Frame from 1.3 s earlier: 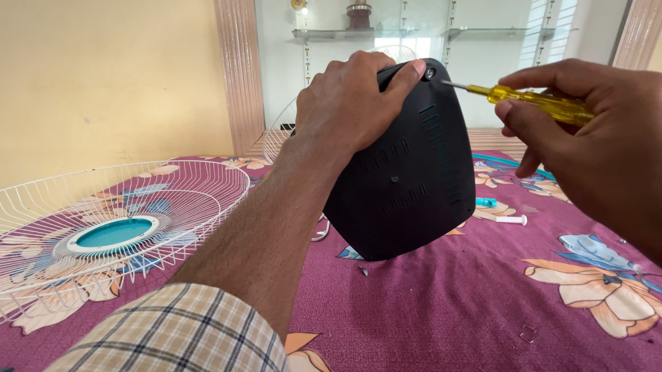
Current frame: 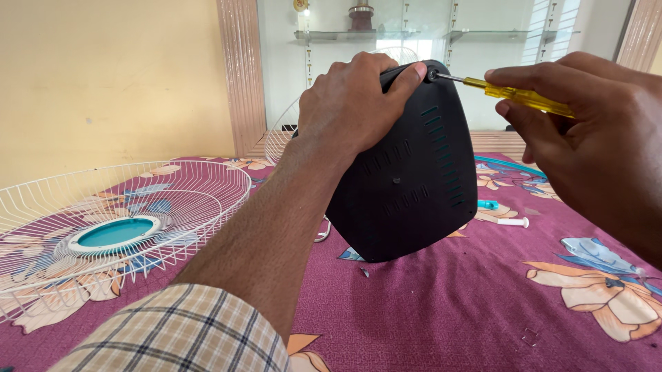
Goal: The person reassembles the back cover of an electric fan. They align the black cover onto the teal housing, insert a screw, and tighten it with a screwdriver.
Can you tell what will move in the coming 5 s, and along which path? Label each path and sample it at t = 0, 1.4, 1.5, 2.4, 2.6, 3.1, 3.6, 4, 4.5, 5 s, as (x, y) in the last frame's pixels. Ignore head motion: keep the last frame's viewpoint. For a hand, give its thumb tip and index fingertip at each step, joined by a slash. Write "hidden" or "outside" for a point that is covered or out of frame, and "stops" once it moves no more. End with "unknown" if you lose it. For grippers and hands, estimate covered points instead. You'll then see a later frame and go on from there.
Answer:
yellow-handled screwdriver: (512, 93) (486, 85) (486, 86) (539, 104) (542, 103) (534, 90) (519, 94) (513, 94) (513, 92) (515, 82)
left hand: (424, 68)/(397, 79) (433, 73)/(402, 70) (430, 76)/(401, 77) (438, 107)/(401, 85) (441, 104)/(394, 78) (447, 94)/(392, 82) stops
right hand: (504, 109)/(492, 81) (498, 81)/(493, 91) (501, 79)/(493, 91) (547, 114)/(538, 95) (553, 114)/(547, 93) (530, 95)/(536, 77) (511, 103)/(515, 85) (506, 108)/(505, 85) (510, 101)/(502, 82) (505, 93)/(498, 71)

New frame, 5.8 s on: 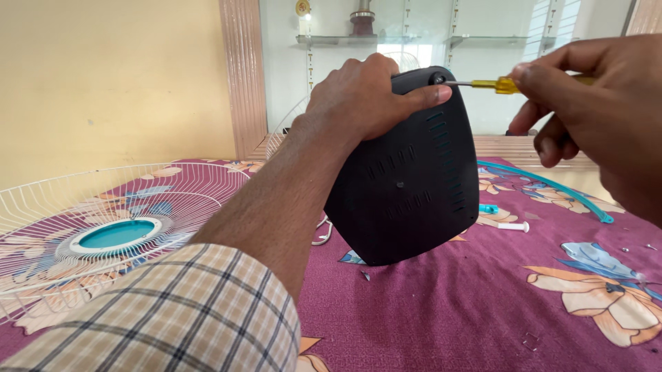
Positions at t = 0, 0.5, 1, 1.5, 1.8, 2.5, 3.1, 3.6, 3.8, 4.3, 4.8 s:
yellow-handled screwdriver: (505, 85) (531, 94) (524, 96) (520, 94) (522, 77) (499, 99) (524, 105) (514, 104) (510, 106) (486, 88) (505, 110)
left hand: (451, 97)/(393, 97) (452, 100)/(394, 98) (455, 101)/(393, 99) (455, 100)/(394, 98) (455, 98)/(395, 94) (454, 99)/(395, 96) (433, 85)/(397, 92) (429, 77)/(391, 95) stops
right hand: (521, 70)/(515, 90) (524, 101)/(531, 83) (514, 107)/(516, 87) (512, 103)/(511, 83) (514, 85)/(513, 69) (522, 92)/(513, 114) (524, 110)/(527, 96) (510, 114)/(509, 92) (507, 117)/(503, 97) (498, 80)/(505, 81) (527, 99)/(515, 115)

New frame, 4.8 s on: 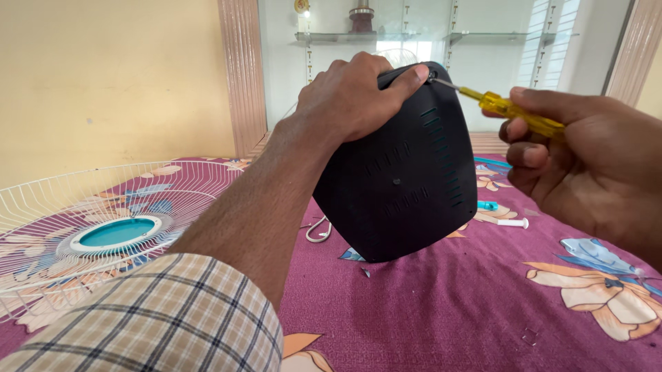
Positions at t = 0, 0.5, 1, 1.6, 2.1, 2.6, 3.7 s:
yellow-handled screwdriver: (503, 106) (527, 90) (507, 97) (505, 98) (506, 89) (479, 95) (510, 101)
right hand: (525, 94)/(513, 111) (524, 95)/(520, 76) (503, 111)/(498, 86) (501, 110)/(499, 85) (500, 92)/(500, 83) (496, 98)/(498, 104) (498, 107)/(496, 81)

